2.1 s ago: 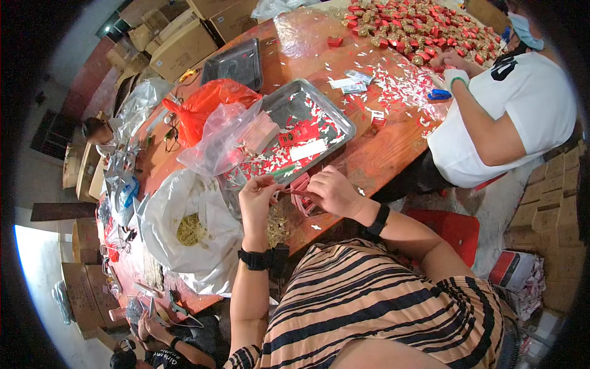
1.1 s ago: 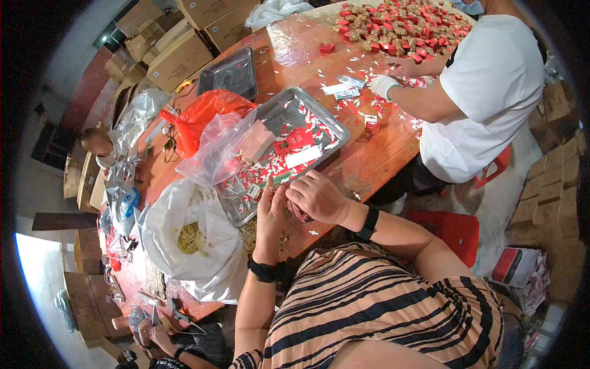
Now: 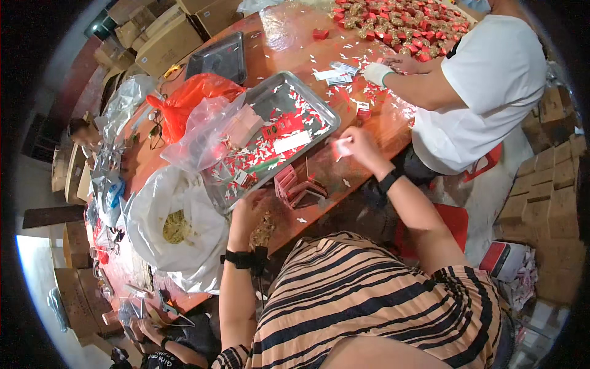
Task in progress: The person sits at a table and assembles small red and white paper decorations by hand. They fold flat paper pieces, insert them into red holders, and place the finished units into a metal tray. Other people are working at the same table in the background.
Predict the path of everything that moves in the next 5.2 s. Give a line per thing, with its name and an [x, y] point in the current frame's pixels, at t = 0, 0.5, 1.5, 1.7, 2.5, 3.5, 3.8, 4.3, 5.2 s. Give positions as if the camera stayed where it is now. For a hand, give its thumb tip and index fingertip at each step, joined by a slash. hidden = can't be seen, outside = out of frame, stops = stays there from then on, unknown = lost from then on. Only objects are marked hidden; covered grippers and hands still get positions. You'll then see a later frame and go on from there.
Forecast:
red and white paper tag: [342, 148] [356, 132] stops
red and white paper tag: hidden [301, 176] [266, 184] [262, 191] [273, 196] [264, 176] [274, 193] [285, 192] hidden
left hand: [268, 196]/[266, 192] [255, 212]/[249, 209] [245, 198]/[248, 198] [244, 192]/[247, 193] [267, 194]/[265, 189] [263, 188]/[251, 172] [274, 196]/[267, 185] [272, 186]/[275, 194] [250, 220]/[247, 216]
right hand: [334, 148]/[335, 143] [305, 186]/[310, 183] [281, 185]/[284, 184] [277, 192]/[278, 190] [281, 188]/[280, 188] [279, 174]/[281, 171] [275, 188]/[278, 180] [297, 193]/[297, 189] [321, 182]/[320, 169]

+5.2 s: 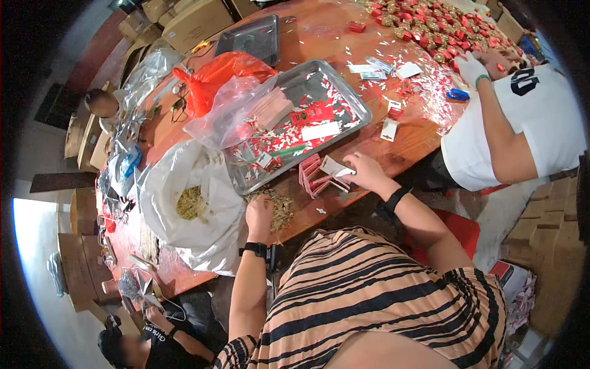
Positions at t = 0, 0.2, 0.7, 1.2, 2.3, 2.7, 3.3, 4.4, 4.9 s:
red and white paper tag: [336, 169] [337, 168] [345, 163] [317, 161] [309, 179] [302, 174] [306, 172] [388, 103] [388, 103]
left hand: [270, 202]/[268, 197] [274, 192]/[271, 189] [278, 191]/[275, 188] [286, 176]/[286, 175] [284, 172]/[285, 170] [309, 184]/[298, 165] [303, 181]/[307, 177] [272, 211]/[270, 206] [270, 203]/[268, 200]
right hand: [348, 175]/[348, 161] [350, 179]/[351, 167] [357, 163]/[356, 157] [331, 160]/[329, 155] [322, 174]/[318, 169] [316, 170]/[311, 161] [313, 181]/[316, 174] [372, 153]/[373, 152] [374, 154]/[376, 153]

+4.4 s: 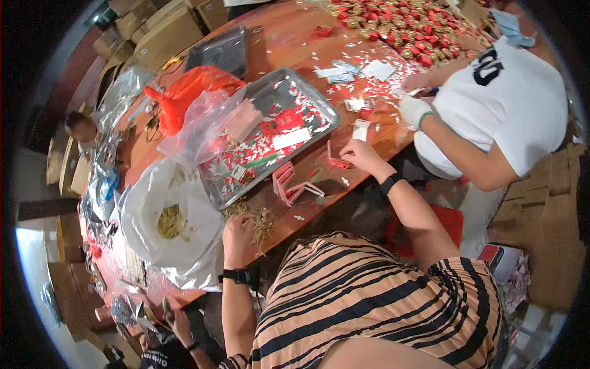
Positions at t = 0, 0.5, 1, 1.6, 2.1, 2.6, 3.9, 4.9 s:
red and white paper tag: [334, 155] [336, 155] [317, 150] [272, 187] [267, 185] [272, 191] [254, 187] [257, 176]
left hand: [250, 224]/[248, 219] [248, 216]/[246, 213] [244, 210]/[242, 211] [244, 193]/[245, 193] [262, 188]/[267, 193] [262, 188]/[266, 191] [246, 180]/[245, 162] [263, 182]/[263, 167]
right hand: [343, 155]/[344, 155] [346, 156]/[347, 155] [331, 159]/[336, 157] [289, 192]/[294, 187] [278, 199]/[286, 193] [277, 199]/[281, 193] [278, 199]/[263, 194] [276, 192]/[275, 179]

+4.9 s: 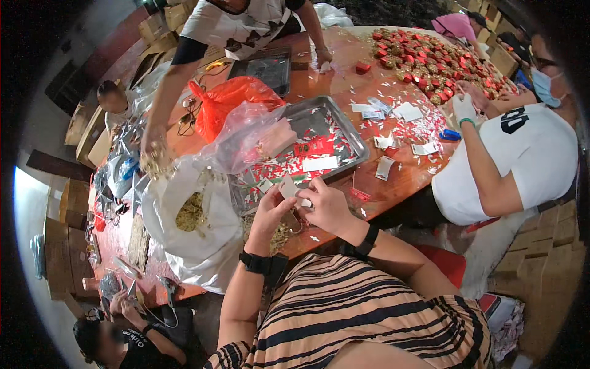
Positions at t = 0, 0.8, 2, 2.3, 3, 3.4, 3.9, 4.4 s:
red and white paper tag: [290, 190] [307, 198] [407, 144] stops
red and white paper tag: [320, 163] [320, 163] [316, 164] [315, 165] [284, 176] [282, 170] [289, 168] [290, 175]
left hand: [292, 197]/[293, 184] [305, 205]/[308, 209] [265, 237]/[262, 233] [261, 235]/[258, 232] [285, 179]/[290, 178] [279, 171]/[284, 170] [278, 172]/[283, 160] [278, 178]/[282, 161]
right hand: [302, 209]/[303, 197] [312, 194]/[313, 187] [324, 167]/[325, 162] [324, 172]/[326, 157] [305, 176]/[304, 168] [302, 171]/[301, 163] [301, 161]/[292, 163] [298, 177]/[292, 179]

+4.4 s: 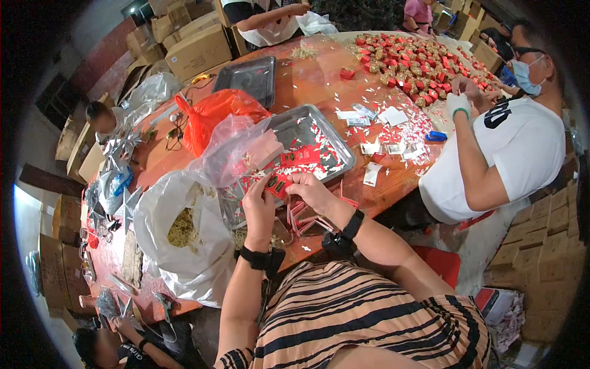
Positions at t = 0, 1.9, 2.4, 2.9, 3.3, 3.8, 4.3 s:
red and white paper tag: [279, 186] [276, 202] [269, 221] [268, 219] [274, 219] [282, 222] [294, 210]
left hand: [267, 190]/[270, 172] [269, 189]/[268, 200] [258, 208]/[268, 216] [257, 214]/[278, 216] [264, 210]/[284, 212] [277, 225]/[282, 224] [284, 233]/[283, 234]
right hand: [287, 188]/[281, 190] [278, 199]/[279, 194] [275, 213]/[267, 206] [282, 225]/[283, 220] [286, 228]/[282, 214] [290, 225]/[285, 207] [304, 214]/[306, 192]

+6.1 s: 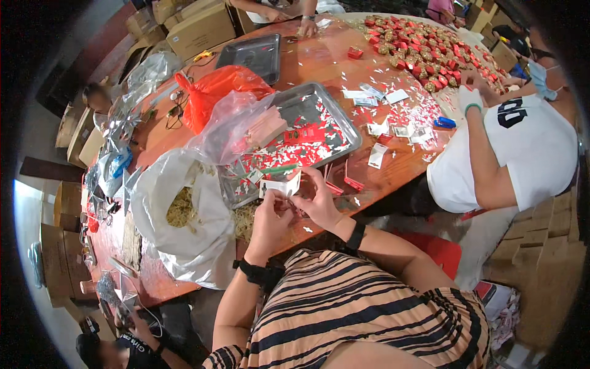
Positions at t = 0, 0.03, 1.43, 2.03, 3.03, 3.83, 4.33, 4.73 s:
red and white paper tag: [281, 186] [281, 188] [385, 141] [391, 143] [391, 143] [391, 143] [391, 143] hidden
red and white paper tag: hidden hidden [301, 178] [302, 172] [264, 187] [263, 187] [282, 197] [328, 167]
left hand: [290, 207]/[285, 198] [289, 206]/[285, 197] [252, 222]/[249, 218] [240, 216]/[235, 213] [255, 199]/[256, 198] [270, 192]/[269, 182] [281, 204]/[280, 200] [256, 191]/[259, 187]
right hand: [291, 199]/[296, 171] [290, 200]/[294, 173] [381, 149]/[389, 139] [308, 181]/[308, 169] [275, 194]/[277, 173] [282, 194]/[279, 178] [286, 196]/[289, 193] [334, 161]/[335, 161]

